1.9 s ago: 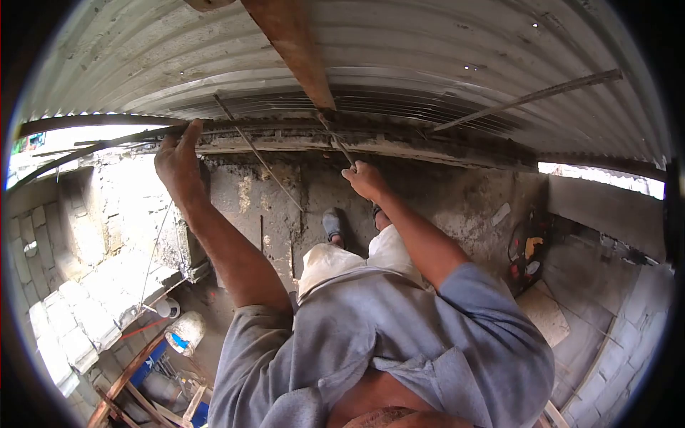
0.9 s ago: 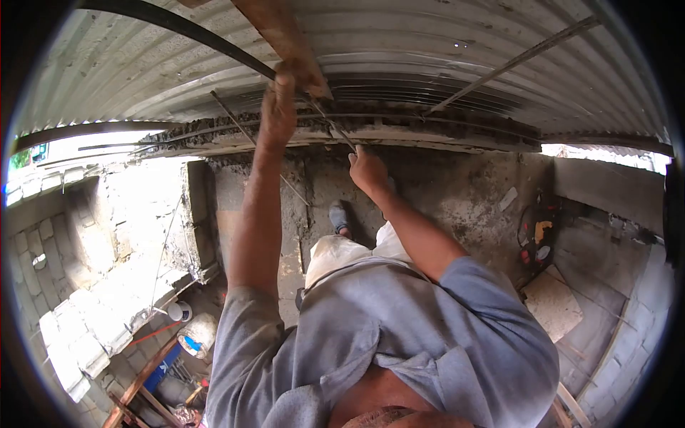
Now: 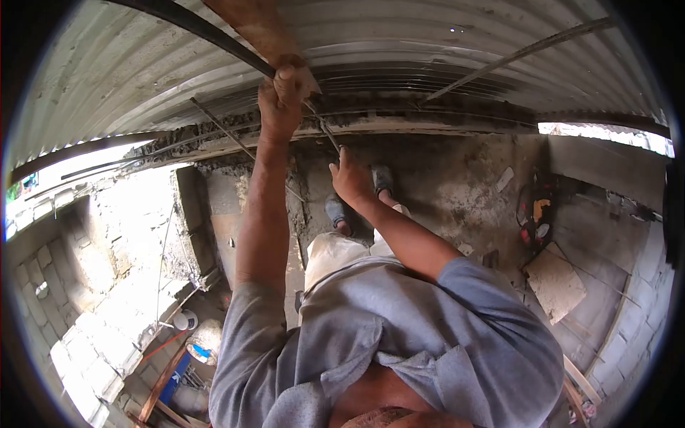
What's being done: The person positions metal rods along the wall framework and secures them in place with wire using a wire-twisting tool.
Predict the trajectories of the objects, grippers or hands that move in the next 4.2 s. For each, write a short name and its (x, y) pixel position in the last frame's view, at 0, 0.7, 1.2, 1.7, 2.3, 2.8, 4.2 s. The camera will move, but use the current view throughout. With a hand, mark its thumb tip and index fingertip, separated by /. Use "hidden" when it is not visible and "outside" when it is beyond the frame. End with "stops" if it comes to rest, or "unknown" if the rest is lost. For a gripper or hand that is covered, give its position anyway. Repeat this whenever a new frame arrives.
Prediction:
long ribbed steel rebar rod: (230, 45) (228, 46) (240, 41) (232, 45) (222, 53) (255, 49) hidden
left hand: (285, 62)/(302, 60) (289, 66)/(306, 55) (295, 61)/(310, 48) (297, 58)/(310, 53) (296, 57)/(302, 55) (180, 17)/(231, 7) outside
right hand: (331, 162)/(343, 144) (321, 159)/(328, 153) (335, 160)/(346, 164) (344, 143)/(350, 141) (319, 151)/(327, 164) (331, 148)/(340, 157) (320, 135)/(328, 137)

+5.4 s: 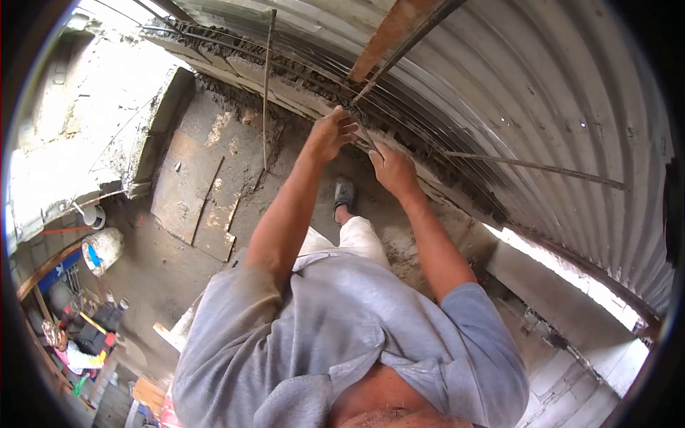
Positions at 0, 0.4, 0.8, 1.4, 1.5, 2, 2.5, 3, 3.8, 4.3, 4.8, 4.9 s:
hooked metal wire-twisting tool: (369, 140) (369, 132) (371, 130) (366, 134) (365, 134) (375, 133) (383, 133) (370, 139) (370, 133) (380, 125) (376, 127) (382, 125)
left hand: (337, 102)/(348, 111) (343, 104)/(359, 108) (349, 103)/(360, 107) (357, 103)/(362, 107) (357, 103)/(361, 109) (358, 102)/(362, 107) (357, 104)/(362, 109) (360, 106)/(362, 109) (359, 116)/(366, 118) (365, 113)/(360, 118) (361, 113)/(352, 92) (361, 113)/(353, 93)
right hand: (372, 151)/(376, 142) (376, 143)/(378, 137) (375, 141)/(381, 135) (362, 139)/(367, 144) (358, 140)/(362, 148) (376, 139)/(385, 138) (387, 141)/(400, 144) (369, 147)/(377, 148) (372, 144)/(372, 157) (390, 129)/(392, 142) (385, 132)/(388, 147) (390, 127)/(395, 146)

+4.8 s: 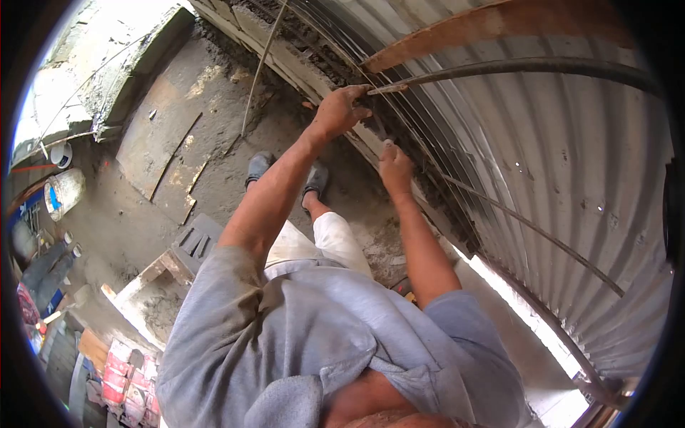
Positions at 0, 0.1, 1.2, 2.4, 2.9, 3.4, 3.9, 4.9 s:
hooked metal wire-twisting tool: (380, 129) (388, 130) (393, 129) (405, 143) (381, 202) (349, 187) (314, 252) (279, 331)
left hand: (370, 110)/(367, 83) (369, 110)/(368, 85) (371, 101)/(370, 86) (380, 96)/(369, 88) (359, 146)/(341, 123) (235, 309)/(226, 305) (247, 352)/(244, 350) (258, 362)/(259, 352)
right hand: (389, 139)/(386, 154) (397, 136)/(396, 157) (398, 136)/(403, 145) (410, 145)/(402, 162) (388, 205)/(386, 212) (351, 208)/(363, 213) (319, 268)/(324, 259) (286, 343)/(278, 332)

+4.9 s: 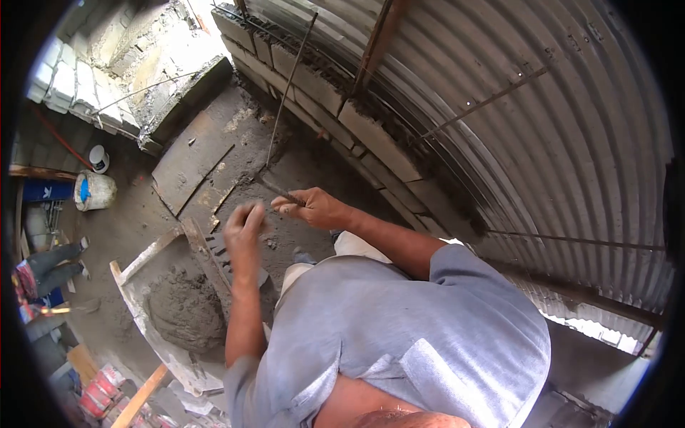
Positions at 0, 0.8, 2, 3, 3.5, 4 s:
hooked metal wire-twisting tool: (283, 194) (381, 107) (394, 62) (391, 55) stops
thin piece of tie wire: hidden (365, 126) (361, 78) (367, 69) stops
left hand: (255, 207)/(258, 207) (365, 105)/(363, 106) (346, 66)/(346, 70) (356, 54)/(363, 57) (360, 60)/(362, 58) (362, 62)/(372, 69)
right hand: (286, 207)/(281, 205) (373, 129)/(370, 135) (391, 70)/(394, 77) (379, 64)/(378, 68) (381, 61)/(379, 65) (382, 63)/(382, 64)

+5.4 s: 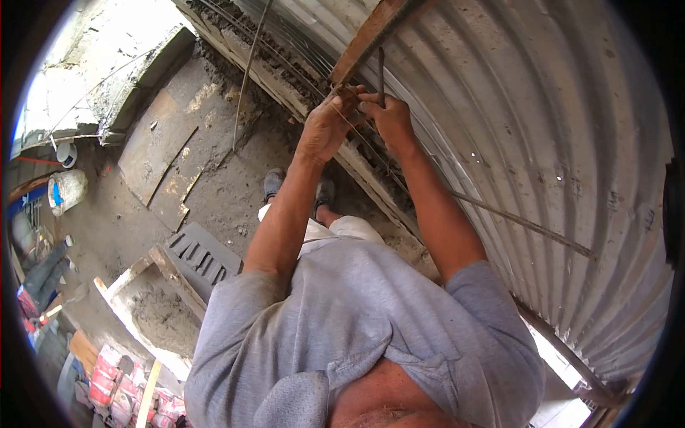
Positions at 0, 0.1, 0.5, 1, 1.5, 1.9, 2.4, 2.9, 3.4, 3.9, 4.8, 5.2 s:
hooked metal wire-twisting tool: (381, 82) (376, 89) (392, 101) (376, 143) (384, 137) (370, 133) (379, 129) (385, 151) (383, 128) (372, 135) (366, 145) (364, 139)
thin piece of tie wire: (342, 112) (343, 113) (344, 112) (342, 111) (340, 108) (338, 105) (335, 97) (343, 114) (343, 118) (343, 105) (352, 126) (334, 124)
left hand: (339, 92)/(355, 84) (341, 93)/(354, 86) (342, 94)/(349, 94) (349, 98)/(353, 95) (349, 100)/(351, 97) (340, 100)/(343, 100) (342, 99)/(345, 99) (338, 98)/(352, 98) (337, 99)/(352, 93) (352, 91)/(348, 89) (357, 88)/(353, 87) (335, 99)/(352, 88)
right hand: (363, 101)/(360, 94) (357, 108)/(353, 100) (388, 125)/(396, 111) (382, 153)/(383, 135) (391, 141)/(399, 130) (383, 140)/(386, 146) (388, 131)/(399, 137) (381, 129)/(378, 147) (375, 138)/(391, 136) (366, 145)/(372, 154) (356, 137)/(360, 155) (353, 142)/(361, 156)

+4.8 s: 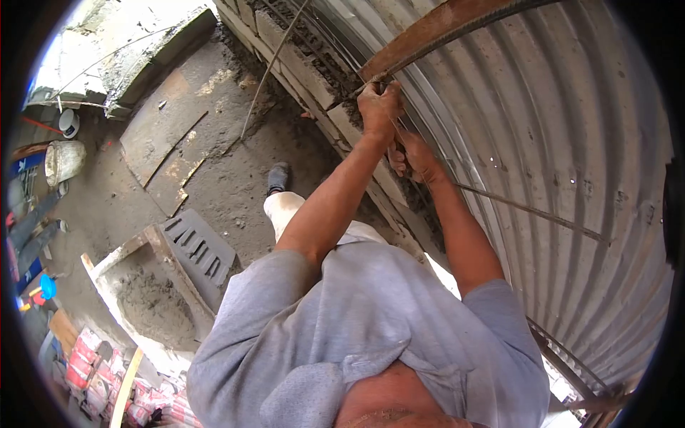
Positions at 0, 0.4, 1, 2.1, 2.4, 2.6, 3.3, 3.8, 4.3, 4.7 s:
hooked metal wire-twisting tool: (401, 135) (400, 129) (417, 114) (402, 117) (404, 115) (408, 115) (397, 120) (400, 116) (459, 104) (467, 113)
thin piece of tie wire: (390, 116) (374, 109) (382, 100) (375, 87) stops
left hand: (399, 80)/(393, 79) (382, 85)/(395, 79) (394, 83)/(394, 84) (382, 92)/(365, 62) (388, 96)/(375, 70) (389, 96)/(378, 69) (386, 98)/(381, 70) (383, 102)/(377, 75) (382, 99)/(374, 77) (381, 86)/(379, 80)
right hand: (393, 126)/(394, 144) (390, 130)/(395, 145) (423, 122)/(431, 125) (414, 120)/(414, 141) (417, 123)/(415, 140) (421, 121)/(422, 137) (405, 118)/(402, 143) (410, 119)/(415, 141) (450, 118)/(443, 136) (459, 125)/(448, 142)

